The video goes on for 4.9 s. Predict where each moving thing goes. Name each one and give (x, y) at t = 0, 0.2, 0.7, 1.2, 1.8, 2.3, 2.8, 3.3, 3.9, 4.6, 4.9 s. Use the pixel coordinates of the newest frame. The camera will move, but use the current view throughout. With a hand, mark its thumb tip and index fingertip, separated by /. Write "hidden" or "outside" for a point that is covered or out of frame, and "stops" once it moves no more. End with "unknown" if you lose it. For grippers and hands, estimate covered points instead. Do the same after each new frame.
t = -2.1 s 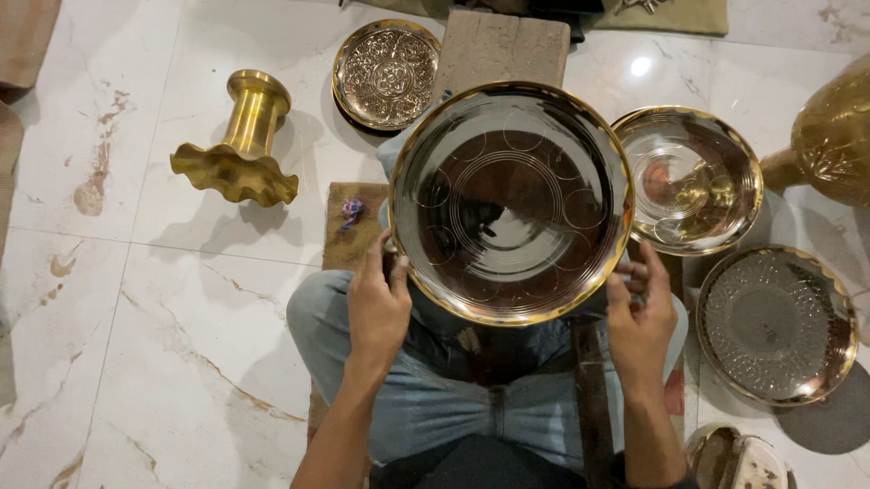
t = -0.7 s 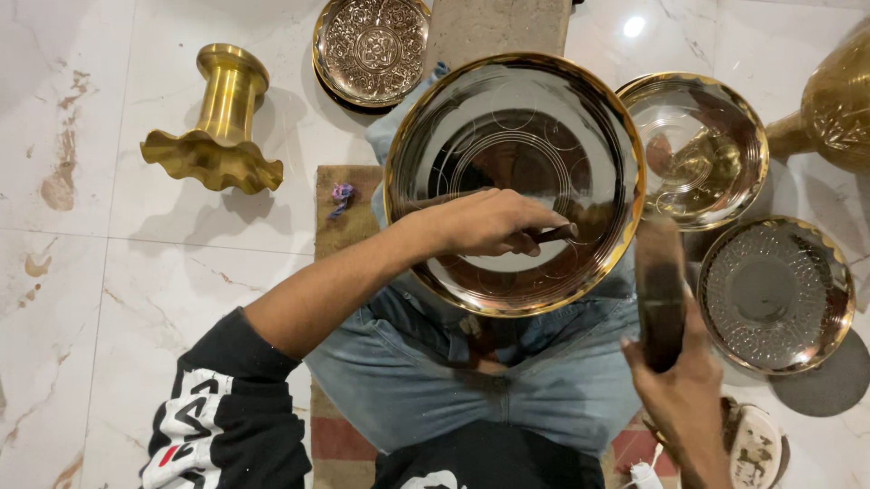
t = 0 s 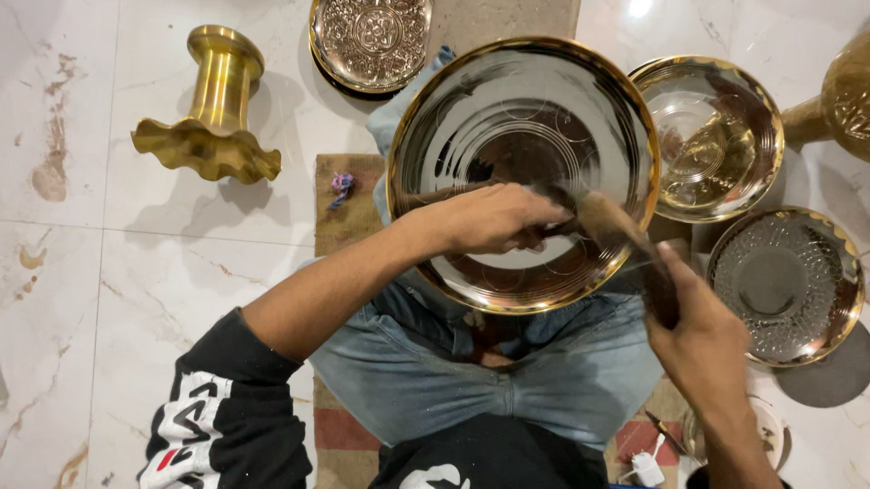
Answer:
flat wooden mallet stick: (662, 292) (677, 299) (650, 324) (741, 288) (643, 216) (671, 232) (702, 363) (659, 350) (713, 278) (631, 194) (655, 202)
small metal engraving chisel: (551, 227) (548, 227) (524, 199) (545, 238) (464, 244) (488, 241) (546, 212) (562, 253) (548, 232) (470, 237) (465, 237)
left hand: (535, 254)/(583, 223) (530, 250)/(570, 220) (543, 224)/(550, 176) (531, 260)/(564, 229) (490, 247)/(467, 242) (498, 245)/(496, 222) (550, 243)/(570, 200) (538, 271)/(590, 246) (534, 252)/(569, 220) (491, 237)/(471, 225) (491, 237)/(467, 229)
right hand: (646, 309)/(669, 255) (640, 302)/(663, 268) (613, 336)/(667, 283) (675, 294)/(747, 262) (629, 224)/(541, 167) (666, 235)/(600, 195) (638, 365)/(695, 342) (620, 358)/(697, 308) (652, 301)/(703, 253) (631, 216)/(543, 151) (654, 214)/(581, 155)

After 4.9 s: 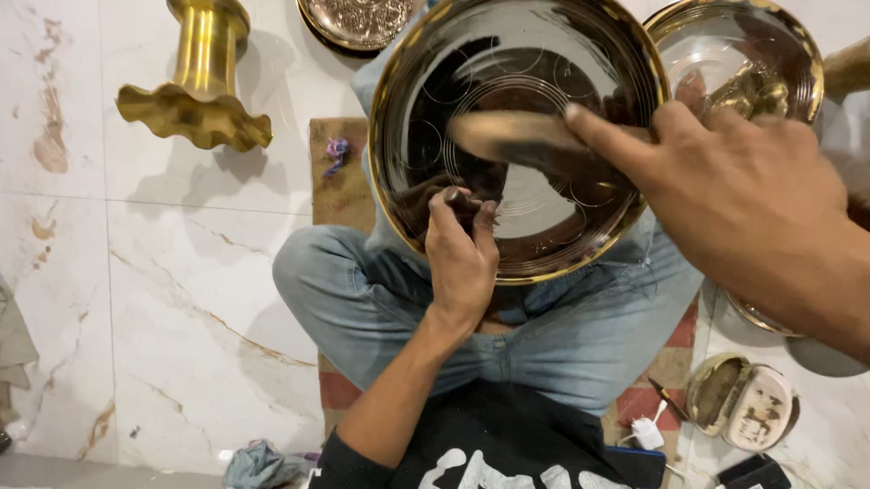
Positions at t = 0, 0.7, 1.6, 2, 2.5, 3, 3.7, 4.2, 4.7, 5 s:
flat wooden mallet stick: (659, 163) (648, 157) (681, 268) (708, 288) (723, 274) (688, 247) (628, 171) (634, 145) (671, 189) (698, 221)
small metal engraving chisel: (462, 204) (466, 206) (556, 210) (534, 176) (551, 214) (536, 207) (465, 212) (465, 205) (491, 211) (531, 207)
left hand: (489, 203)/(465, 194) (493, 200)/(475, 194) (537, 231)/(560, 200) (540, 208)/(553, 157) (533, 237)/(571, 203) (526, 227)/(552, 192) (486, 220)/(464, 194) (490, 215)/(473, 195) (498, 219)/(499, 184) (528, 234)/(543, 195)
right hand: (663, 176)/(586, 112) (625, 174)/(527, 118) (652, 284)/(692, 233) (649, 302)/(724, 267) (661, 283)/(780, 237) (656, 261)/(687, 187) (624, 188)/(541, 110) (639, 179)/(579, 79) (665, 208)/(610, 125) (658, 250)/(690, 160)

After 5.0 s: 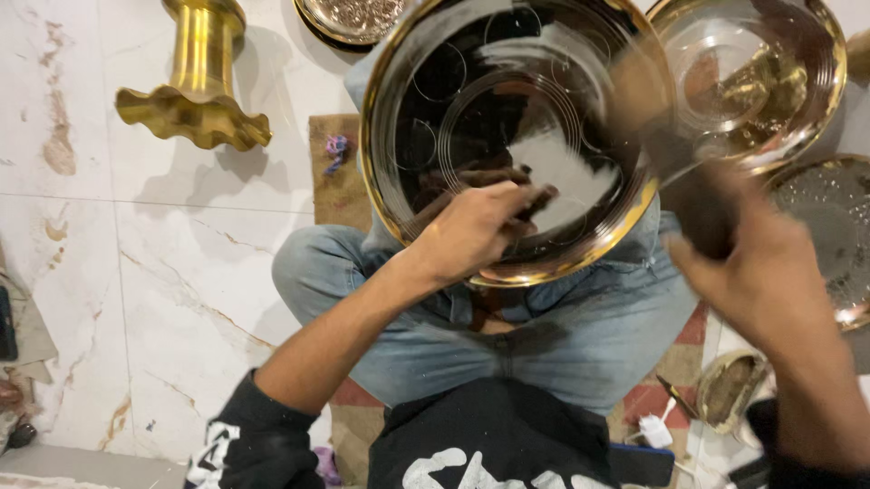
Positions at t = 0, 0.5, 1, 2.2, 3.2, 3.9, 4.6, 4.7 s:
flat wooden mallet stick: (707, 217) (658, 338) (658, 330) (687, 164) (674, 167) (652, 160) (704, 278) (692, 301)
small metal engraving chisel: (533, 204) (556, 248) (555, 203) (493, 185) (466, 207) (491, 191) (561, 215) (568, 221)
left hand: (530, 232)/(545, 192) (533, 267)/(573, 249) (538, 231)/(580, 192) (498, 209)/(499, 173) (494, 208)/(467, 192) (508, 208)/(494, 186) (545, 234)/(570, 206) (548, 244)/(580, 219)
right hand: (665, 247)/(698, 153) (611, 335)/(673, 306) (611, 335)/(705, 295) (684, 209)/(642, 135) (668, 172)/(588, 110) (659, 200)/(590, 117) (649, 292)/(710, 230) (648, 295)/(716, 255)

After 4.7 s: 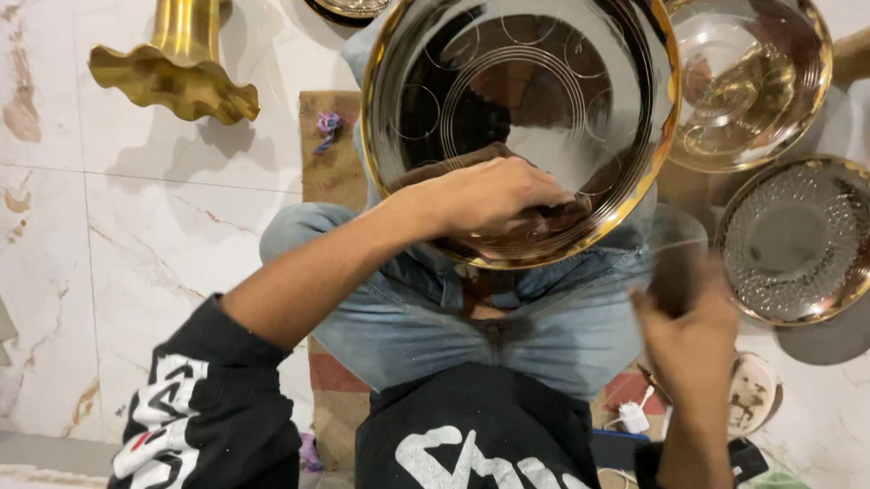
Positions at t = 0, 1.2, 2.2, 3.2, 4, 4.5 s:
flat wooden mallet stick: (677, 292) (606, 335) (609, 339) (684, 140) (749, 204) (683, 268)
small metal engraving chisel: (563, 209) (391, 113) (432, 169) (485, 156) (556, 176) (545, 159)
left hand: (542, 232)/(575, 208) (428, 115)/(412, 98) (468, 172)/(451, 148) (508, 167)/(491, 148) (543, 198)/(579, 167) (544, 189)/(576, 136)
right hand: (635, 286)/(702, 247) (433, 387)/(447, 343) (590, 335)/(640, 294) (652, 154)/(611, 61) (659, 242)/(715, 185) (634, 282)/(708, 231)

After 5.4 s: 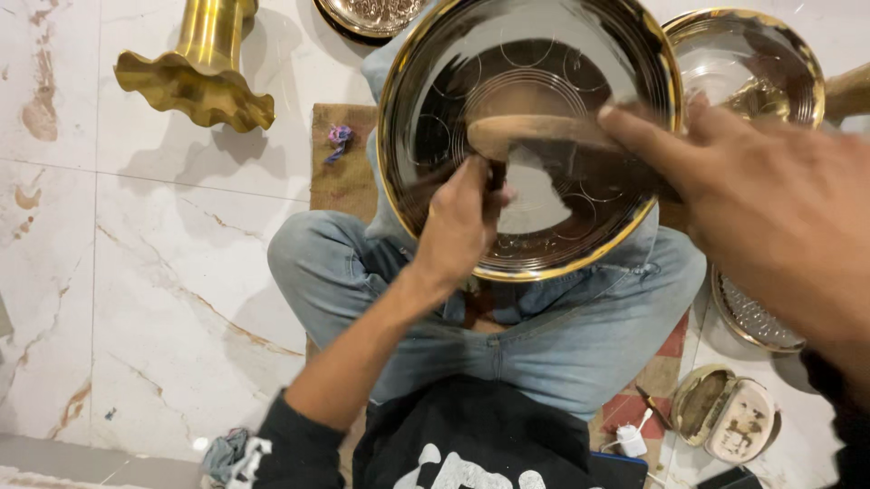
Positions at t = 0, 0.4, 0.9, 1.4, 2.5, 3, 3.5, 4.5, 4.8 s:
flat wooden mallet stick: (687, 170) (649, 173) (709, 191) (656, 289) (711, 216) (656, 174) (679, 179) (681, 260) (691, 234)
small metal engraving chisel: (495, 177) (468, 205) (525, 177) (560, 220) (533, 177) (473, 194) (502, 185) (525, 176) (526, 181)
left hand: (505, 192)/(497, 158) (494, 201)/(467, 171) (530, 200)/(531, 164) (539, 234)/(580, 207) (531, 205)/(546, 162) (492, 203)/(477, 187) (511, 206)/(508, 180) (527, 202)/(538, 152) (521, 208)/(539, 164)
right hand: (664, 198)/(649, 112) (628, 183)/(544, 121) (683, 237)/(690, 139) (635, 293)/(688, 262) (669, 234)/(723, 147) (653, 193)/(586, 103) (650, 195)/(653, 90) (646, 277)/(715, 201) (656, 244)/(696, 169)

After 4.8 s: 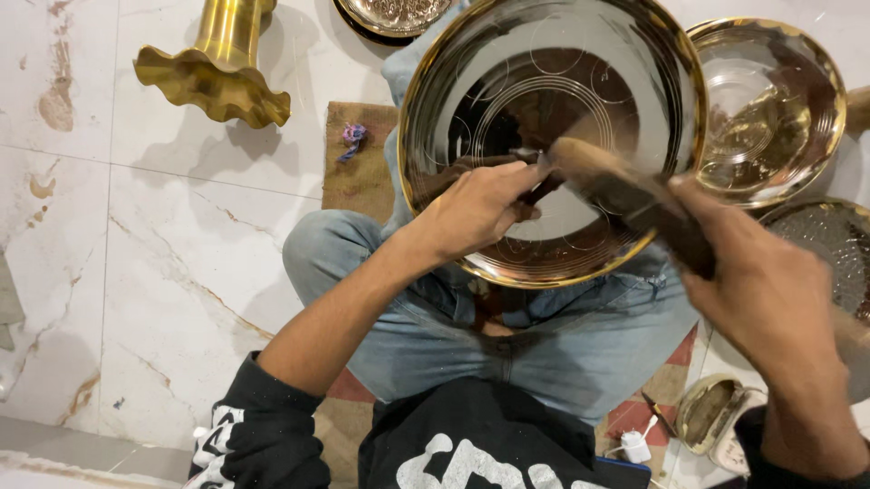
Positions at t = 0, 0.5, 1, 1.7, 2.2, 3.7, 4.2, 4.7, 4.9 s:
flat wooden mallet stick: (707, 244) (684, 175) (658, 184) (664, 163) (718, 270) (667, 168) (675, 195) (656, 267) (682, 313)
small metal engraving chisel: (541, 186) (495, 189) (457, 226) (498, 203) (557, 223) (489, 199) (465, 220) (448, 187) (448, 192)
left hand: (535, 213)/(555, 169) (506, 206)/(502, 172) (485, 225)/(462, 214) (512, 219)/(504, 203) (538, 246)/(550, 227) (490, 220)/(494, 188) (482, 217)/(466, 215) (482, 185)/(464, 176) (482, 185)/(463, 179)
right hand: (670, 254)/(715, 179) (693, 210)/(642, 128) (617, 201)/(506, 160) (666, 214)/(614, 121) (666, 294)/(704, 220) (648, 193)/(639, 82) (671, 232)/(582, 152) (612, 286)/(669, 213) (658, 300)/(603, 242)

